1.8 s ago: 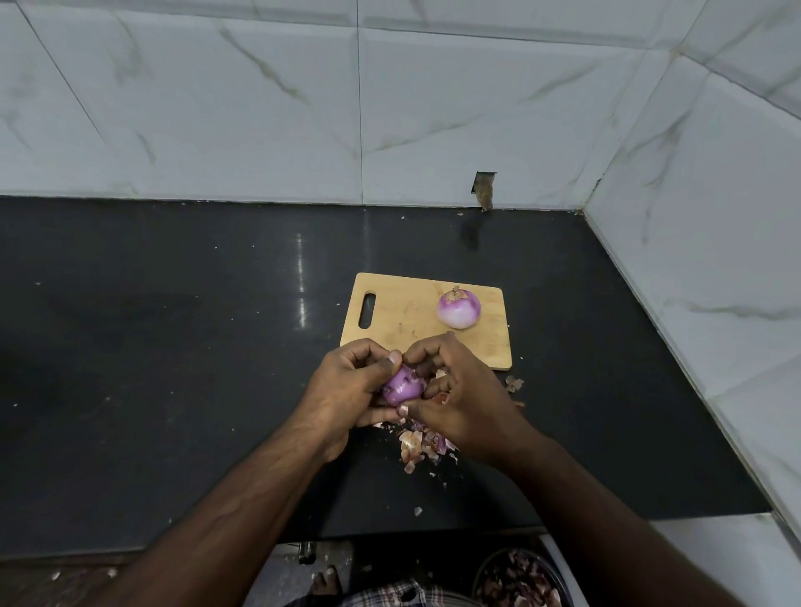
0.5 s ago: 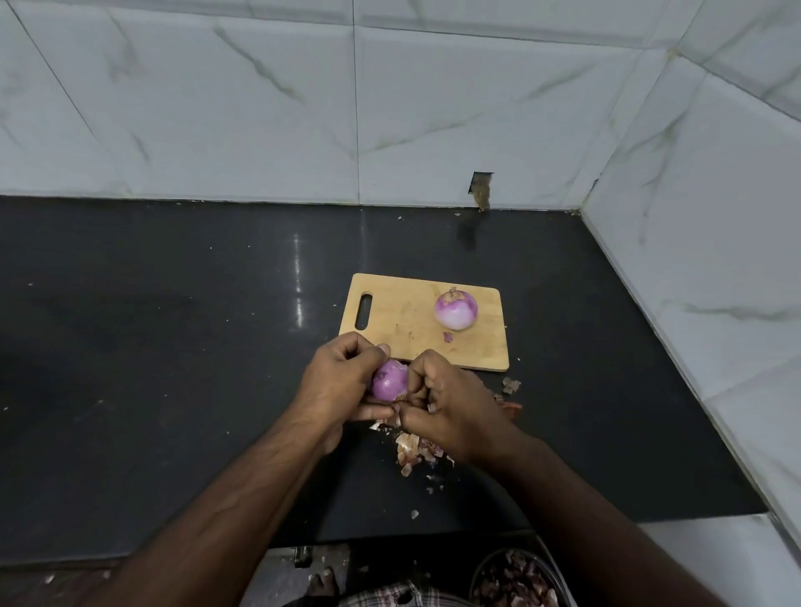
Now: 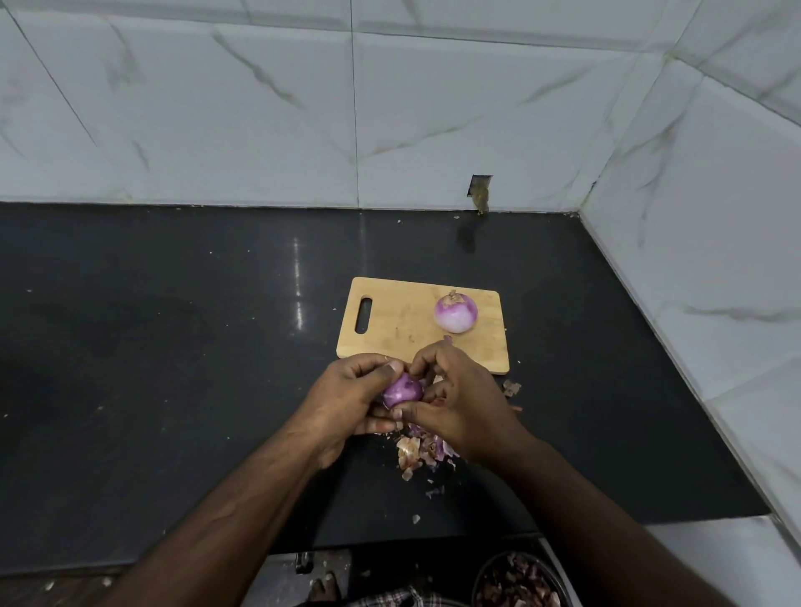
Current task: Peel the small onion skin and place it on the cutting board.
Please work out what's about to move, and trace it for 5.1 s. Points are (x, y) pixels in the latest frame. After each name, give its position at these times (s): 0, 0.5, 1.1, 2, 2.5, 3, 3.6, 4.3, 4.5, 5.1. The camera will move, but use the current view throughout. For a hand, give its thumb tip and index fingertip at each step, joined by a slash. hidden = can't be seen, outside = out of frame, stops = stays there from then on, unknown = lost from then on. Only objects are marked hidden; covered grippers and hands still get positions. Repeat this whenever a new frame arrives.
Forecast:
small purple onion: (402, 390) (397, 391) (403, 401) (404, 392) (405, 401) (400, 397) (395, 394) (399, 403) (385, 393) (413, 395)
left hand: (400, 364)/(409, 377) (395, 362)/(404, 376) (406, 369)/(418, 385) (401, 375)/(410, 381) (405, 380)/(413, 391) (396, 361)/(407, 380) (395, 360)/(408, 377) (405, 360)/(413, 389) (389, 349)/(400, 380) (395, 362)/(411, 407)
right hand: (394, 411)/(410, 375) (390, 410)/(408, 385) (392, 417)/(409, 380) (399, 408)/(403, 363) (395, 420)/(409, 386) (406, 415)/(399, 387) (412, 407)/(417, 363) (398, 422)/(405, 390) (401, 418)/(403, 392) (406, 414)/(408, 361)

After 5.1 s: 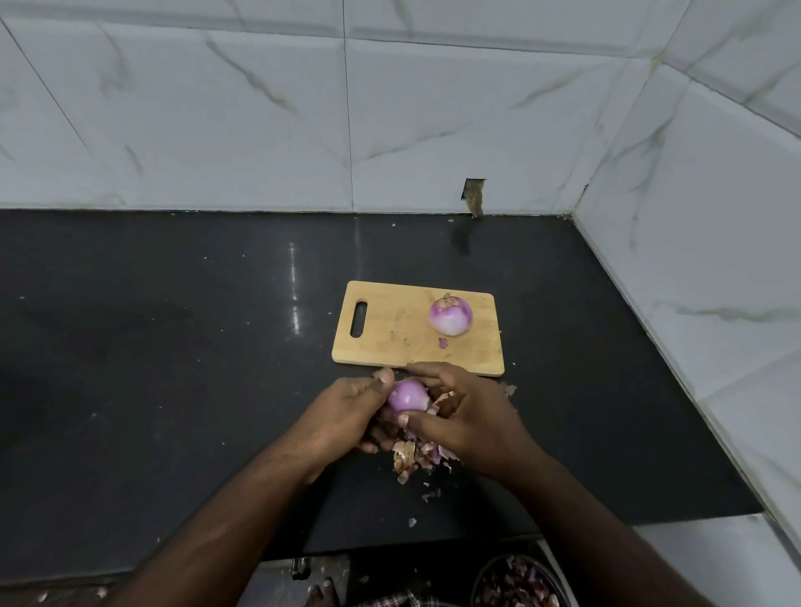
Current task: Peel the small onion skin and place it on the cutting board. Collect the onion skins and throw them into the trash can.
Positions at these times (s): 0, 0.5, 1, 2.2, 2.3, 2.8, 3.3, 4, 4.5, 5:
small purple onion: (408, 398) (419, 395) (410, 406) (423, 407) (429, 400) (413, 400) (397, 410) (380, 426) (407, 376) (388, 345)
left hand: (390, 366)/(406, 410) (384, 355)/(378, 412) (418, 369)/(413, 437) (404, 352)/(411, 415) (408, 350)/(412, 402) (367, 293)/(380, 303) (344, 270)/(360, 272) (320, 233)/(342, 223) (374, 337)/(423, 343) (415, 309)/(401, 309)
right hand: (401, 417)/(403, 365) (396, 417)/(400, 383) (401, 430)/(406, 380) (437, 315)/(416, 321) (454, 318)/(426, 327) (399, 340)/(413, 302) (386, 361)/(404, 295) (376, 357)/(390, 313) (396, 333)/(433, 277) (454, 306)/(488, 282)

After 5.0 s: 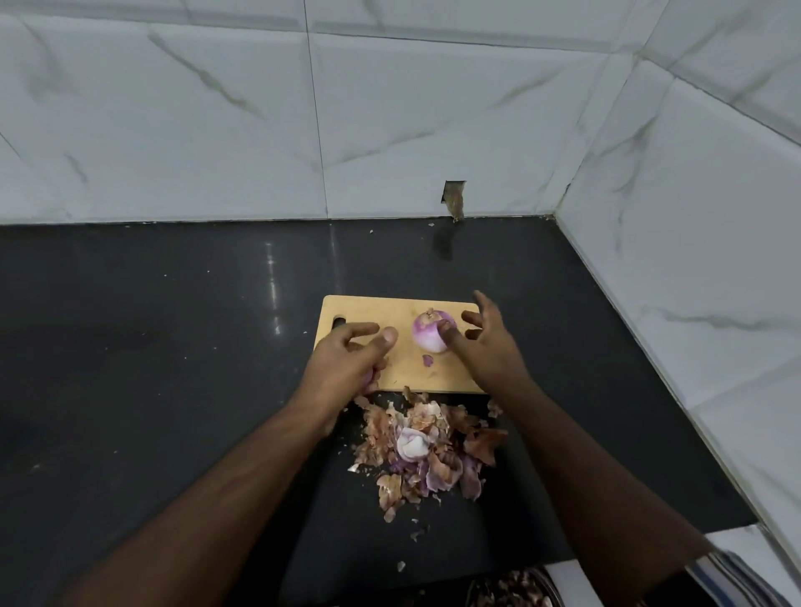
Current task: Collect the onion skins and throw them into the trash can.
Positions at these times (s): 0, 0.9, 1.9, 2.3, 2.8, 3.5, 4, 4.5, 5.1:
small purple onion: (365, 373) (346, 315) (344, 316) (353, 320) (367, 321) (385, 323) (375, 341) (364, 342) (364, 342)
large purple and white onion: (433, 330) (338, 279) (340, 277) (353, 277) (394, 290) (413, 310) (392, 329) stops
pile of onion skins: (423, 451) (423, 451) (423, 451) (423, 451) (423, 451) (423, 451) (423, 451) (410, 444) (403, 443)
left hand: (395, 332)/(382, 329) (356, 283)/(340, 278) (354, 286)/(340, 279) (378, 297)/(357, 280) (417, 329)/(393, 277) (413, 349)/(388, 287) (374, 349)/(356, 318) (363, 352)/(346, 321) (361, 392)/(364, 370)
right hand: (437, 324)/(473, 294) (405, 337)/(403, 312) (432, 318)/(437, 295) (386, 319)/(378, 314) (414, 393)/(408, 392) (466, 366)/(460, 348) (476, 395)/(492, 369) (451, 414)/(476, 382) (419, 436)/(433, 393)

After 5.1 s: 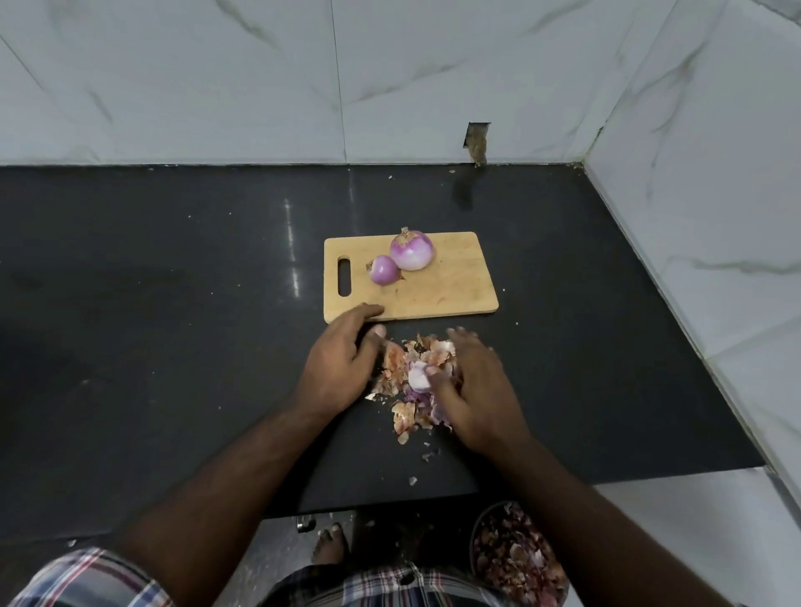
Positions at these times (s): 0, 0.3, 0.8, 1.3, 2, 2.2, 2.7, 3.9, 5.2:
pile of onion skins: (417, 380) (409, 385) (393, 368) (399, 366) (402, 372) (407, 373) (408, 371) (426, 348) (376, 326)
left hand: (377, 328)/(381, 307) (373, 326)/(385, 312) (351, 322)/(363, 314) (369, 339)/(361, 304) (383, 416)/(374, 325) (379, 411)/(374, 309) (405, 393)/(406, 343) (421, 383)/(420, 329) (367, 310)/(400, 311)
right hand: (433, 369)/(448, 333) (404, 436)/(428, 345) (394, 457)/(405, 342) (399, 381)/(413, 307) (413, 391)/(412, 316) (414, 430)/(432, 329) (397, 404)/(398, 316) (410, 366)/(416, 370) (351, 324)/(364, 334)

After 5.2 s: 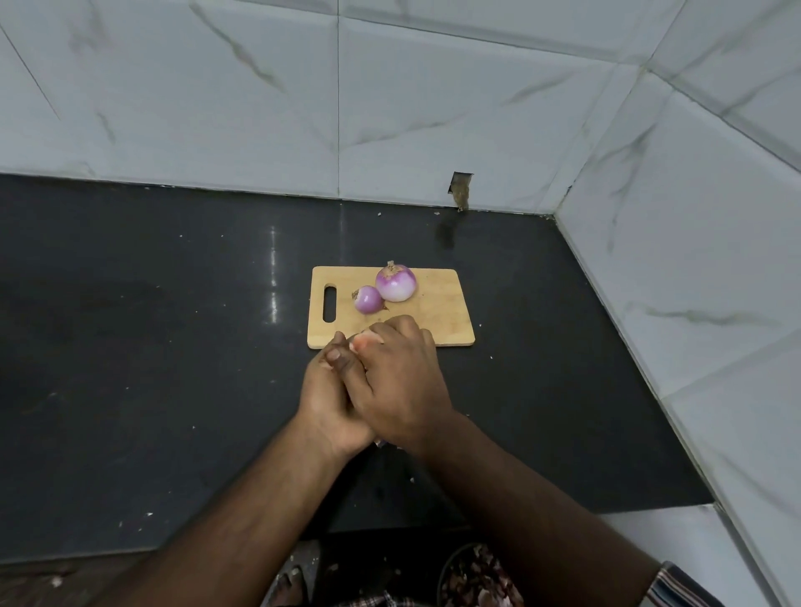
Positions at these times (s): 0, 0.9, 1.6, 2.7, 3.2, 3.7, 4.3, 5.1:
pile of onion skins: (360, 350) (349, 384) (355, 385) (309, 375) (289, 379) (286, 379) (260, 375) (262, 376)
left hand: (353, 335)/(384, 337) (373, 330)/(387, 333) (356, 330)/(372, 338) (317, 342)/(334, 342) (295, 342)/(311, 342) (293, 343)/(306, 344) (268, 342)/(279, 340) (269, 342)/(278, 340)
right hand: (337, 347)/(348, 357) (346, 346)/(340, 316) (355, 339)/(356, 296) (400, 382)/(405, 347) (352, 416)/(348, 373) (360, 422)/(346, 386) (305, 410)/(319, 360) (302, 414)/(301, 367)

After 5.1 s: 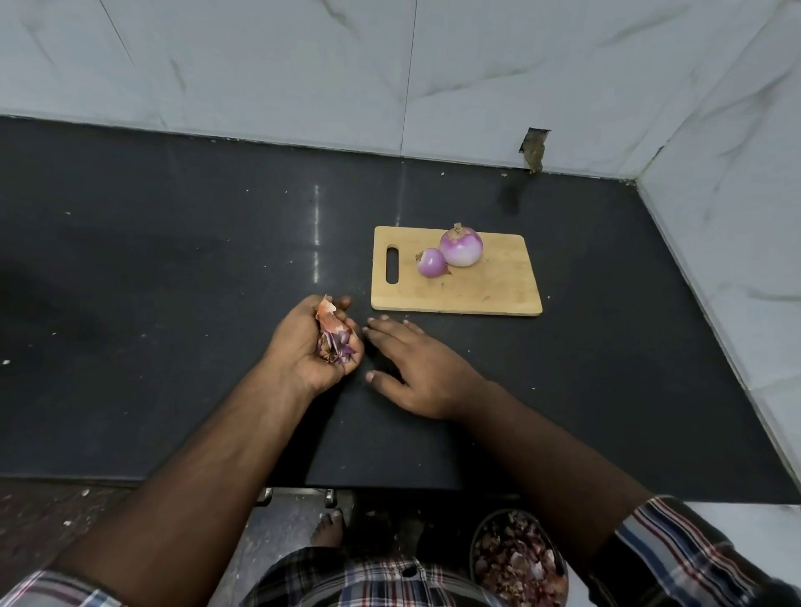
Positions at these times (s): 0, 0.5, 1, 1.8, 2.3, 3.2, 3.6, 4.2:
pile of onion skins: (333, 334) (336, 339) (357, 371) (369, 395) (369, 385) (378, 389) (390, 380) (331, 381)
left hand: (339, 301)/(349, 300) (341, 308)/(353, 305) (357, 336)/(370, 337) (349, 354)/(379, 365) (346, 348)/(377, 354) (383, 354)/(389, 353) (384, 346)/(412, 334) (317, 349)/(334, 343)
right hand: (370, 374)/(368, 327) (404, 370)/(398, 337) (436, 388)/(421, 365) (436, 395)/(425, 388) (464, 374)/(449, 362) (387, 374)/(378, 376) (401, 361)/(377, 345) (445, 361)/(444, 328)

